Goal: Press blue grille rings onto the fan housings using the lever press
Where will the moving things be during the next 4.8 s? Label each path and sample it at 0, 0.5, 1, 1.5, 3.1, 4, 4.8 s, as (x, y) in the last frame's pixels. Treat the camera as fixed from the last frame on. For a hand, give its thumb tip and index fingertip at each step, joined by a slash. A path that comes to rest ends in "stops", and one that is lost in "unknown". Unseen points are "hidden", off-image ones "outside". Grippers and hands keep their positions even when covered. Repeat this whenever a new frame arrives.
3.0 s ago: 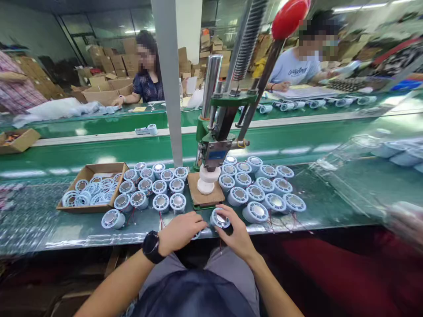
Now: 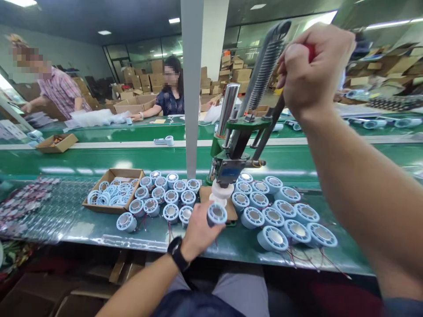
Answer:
press lever with red knob: (280, 104) (284, 95) stops
blue fan housing: (217, 216) (199, 230) hidden hidden hidden hidden hidden
blue grille ring: (217, 212) (200, 227) hidden hidden hidden hidden hidden
blue fan housing: (171, 213) (169, 211) (178, 232) (187, 238) hidden hidden hidden
blue fan housing: (186, 214) (186, 214) (189, 216) (195, 220) hidden hidden hidden
blue fan housing: (188, 197) (188, 197) (188, 197) (188, 197) (189, 209) (174, 233) (247, 228)
blue fan housing: (171, 197) (171, 197) (171, 197) (171, 197) (170, 208) (178, 214) (263, 211)
blue fan housing: (194, 186) (194, 186) (194, 186) (194, 186) (194, 186) (194, 186) (180, 204)
left hand: (220, 224)/(216, 202) (178, 222)/(183, 209) (173, 232)/(177, 218) (176, 225)/(179, 213) (190, 214)/(189, 200) (170, 203)/(175, 193) (184, 204)/(184, 195)
right hand: (306, 31)/(283, 69) (248, 194)/(242, 181) (190, 231)/(183, 212) (187, 249)/(185, 219) (316, 184)/(326, 180) (173, 251)/(169, 219) (239, 234)/(247, 213)

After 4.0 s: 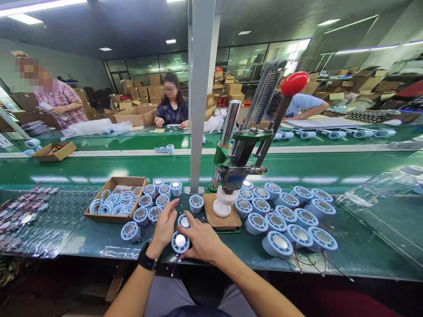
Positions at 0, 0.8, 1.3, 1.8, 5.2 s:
blue fan housing: (180, 241) (257, 234) hidden hidden hidden
blue fan housing: (184, 222) (266, 216) hidden hidden hidden
blue fan housing: (196, 203) (188, 212) (189, 216) (197, 225) hidden
left hand: (176, 210)/(181, 200) (190, 212)/(190, 202) (191, 217)/(190, 207) (194, 226)/(194, 213) (173, 240)/(180, 233)
right hand: (181, 260)/(176, 227) (248, 240)/(254, 219) (335, 225)/(344, 216) (349, 207)/(363, 196) unknown

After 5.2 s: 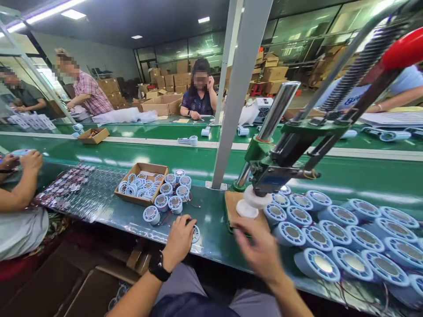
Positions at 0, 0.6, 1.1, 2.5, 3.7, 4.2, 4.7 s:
press lever with red knob: (360, 104) (360, 104) (360, 104) (360, 104) hidden hidden (367, 99)
blue fan housing: (175, 204) (174, 203) (206, 220) (217, 237) (250, 205) (250, 205) (247, 201)
blue grille ring: (193, 233) (179, 237) (182, 237) (219, 234) hidden hidden hidden
blue fan housing: (151, 215) (151, 215) (151, 215) (151, 215) (150, 212) (176, 215) (197, 209)
left hand: (190, 231)/(197, 225) (175, 236)/(181, 226) (185, 245)/(184, 228) (220, 244)/(222, 223) (170, 209)/(170, 197) (185, 225)/(181, 206) unknown

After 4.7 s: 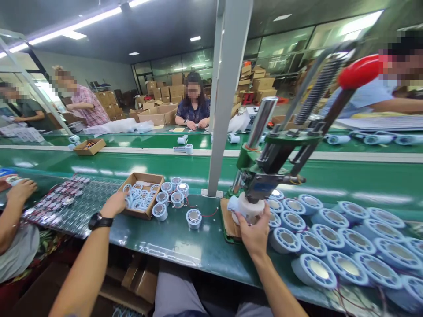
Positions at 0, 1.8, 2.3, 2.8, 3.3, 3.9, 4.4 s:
blue fan housing: (194, 218) (194, 218) (193, 218) (209, 249) (211, 247) stops
blue grille ring: hidden (181, 234) (181, 234) (210, 244) (211, 243) stops

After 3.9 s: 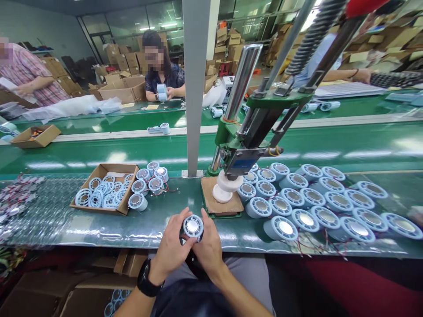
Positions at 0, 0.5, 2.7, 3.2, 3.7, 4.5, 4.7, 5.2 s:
blue fan housing: (192, 229) (192, 227) (229, 192) hidden hidden hidden hidden hidden
blue grille ring: (192, 225) (193, 224) (232, 191) hidden hidden hidden hidden hidden
blue fan housing: (137, 203) (137, 203) (137, 203) (137, 203) (137, 203) (197, 228) (200, 228) (196, 227)
blue grille ring: hidden hidden hidden hidden (172, 224) (190, 223) (199, 226) (197, 224)
right hand: (188, 229)/(203, 209) (209, 230)/(201, 207) (227, 196)/(241, 182) unknown

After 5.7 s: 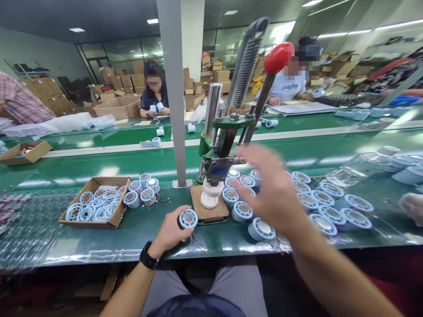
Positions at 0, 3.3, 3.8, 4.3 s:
blue fan housing: (187, 221) (225, 211) hidden hidden
blue grille ring: (188, 217) (224, 208) hidden hidden
right hand: (231, 179)/(230, 151) (218, 213)/(225, 200) unknown

